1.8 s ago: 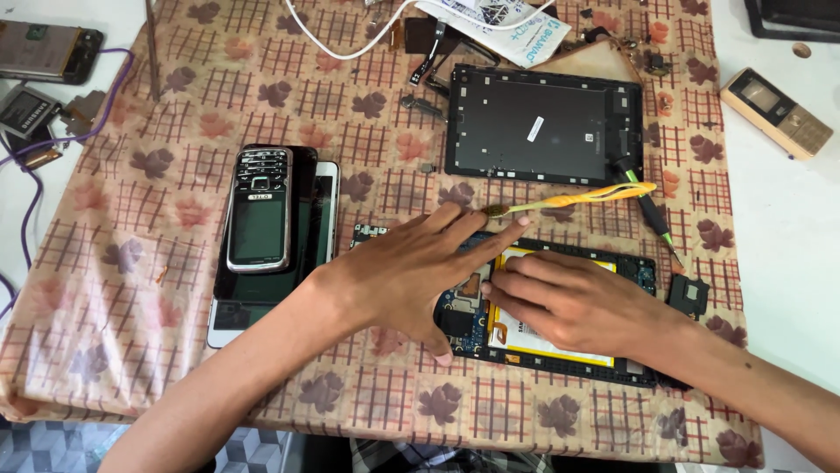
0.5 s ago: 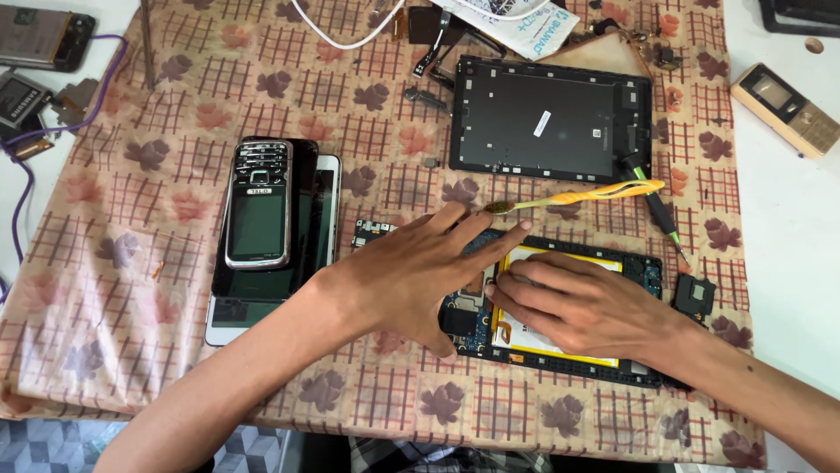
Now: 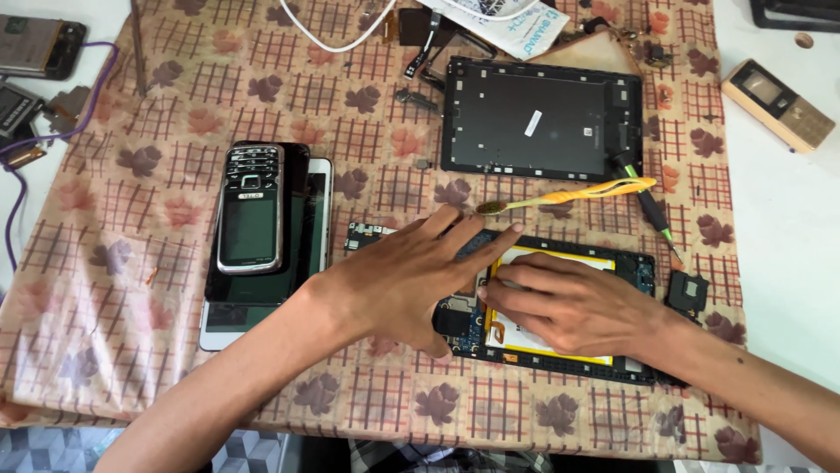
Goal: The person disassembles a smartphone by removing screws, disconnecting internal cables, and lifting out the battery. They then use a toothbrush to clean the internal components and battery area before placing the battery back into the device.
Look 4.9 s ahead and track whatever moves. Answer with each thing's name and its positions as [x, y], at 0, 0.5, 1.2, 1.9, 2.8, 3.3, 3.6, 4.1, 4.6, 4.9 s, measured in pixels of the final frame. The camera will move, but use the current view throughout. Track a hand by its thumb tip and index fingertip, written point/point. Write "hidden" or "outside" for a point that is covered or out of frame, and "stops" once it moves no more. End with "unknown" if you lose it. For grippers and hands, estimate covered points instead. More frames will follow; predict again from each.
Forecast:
right hand: [524, 317]/[494, 297] [528, 305]/[494, 297] [519, 316]/[495, 292] [514, 322]/[500, 308] [503, 325]/[501, 315] [512, 333]/[507, 323] [513, 334]/[504, 322] [510, 335]/[503, 325] stops

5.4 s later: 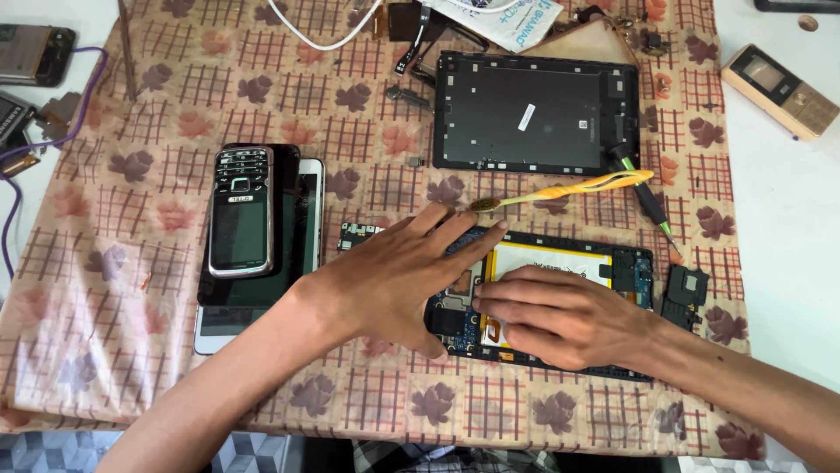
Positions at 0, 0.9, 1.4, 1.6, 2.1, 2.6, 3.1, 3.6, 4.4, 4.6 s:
right hand: [505, 331]/[498, 317] [505, 322]/[512, 321] [500, 322]/[504, 317] [505, 318]/[509, 312] [522, 339]/[485, 343] [505, 358]/[480, 345] [501, 361]/[481, 346] [502, 349]/[481, 341] stops

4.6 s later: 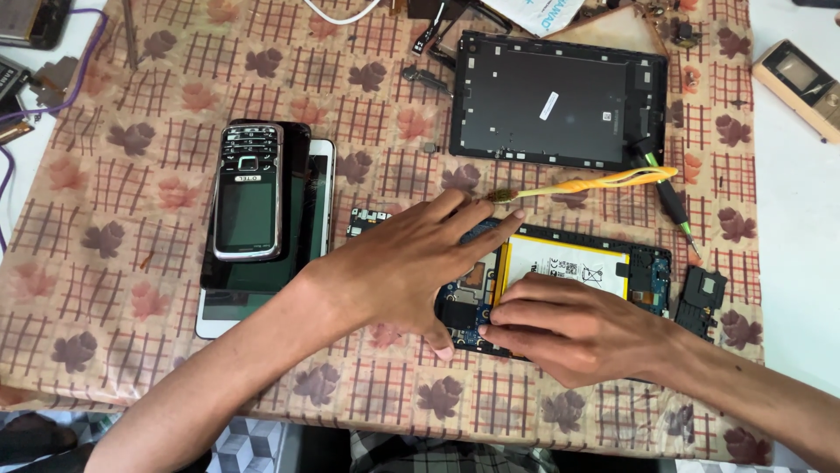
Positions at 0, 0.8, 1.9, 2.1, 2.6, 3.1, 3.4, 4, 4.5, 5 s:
right hand: [513, 345]/[492, 336] [504, 358]/[497, 343] [503, 355]/[490, 337] [496, 370]/[502, 346] [498, 364]/[495, 343] [501, 360]/[486, 334] [498, 363]/[496, 340] [497, 363]/[492, 336] [504, 360]/[498, 350] [496, 356]/[497, 334]

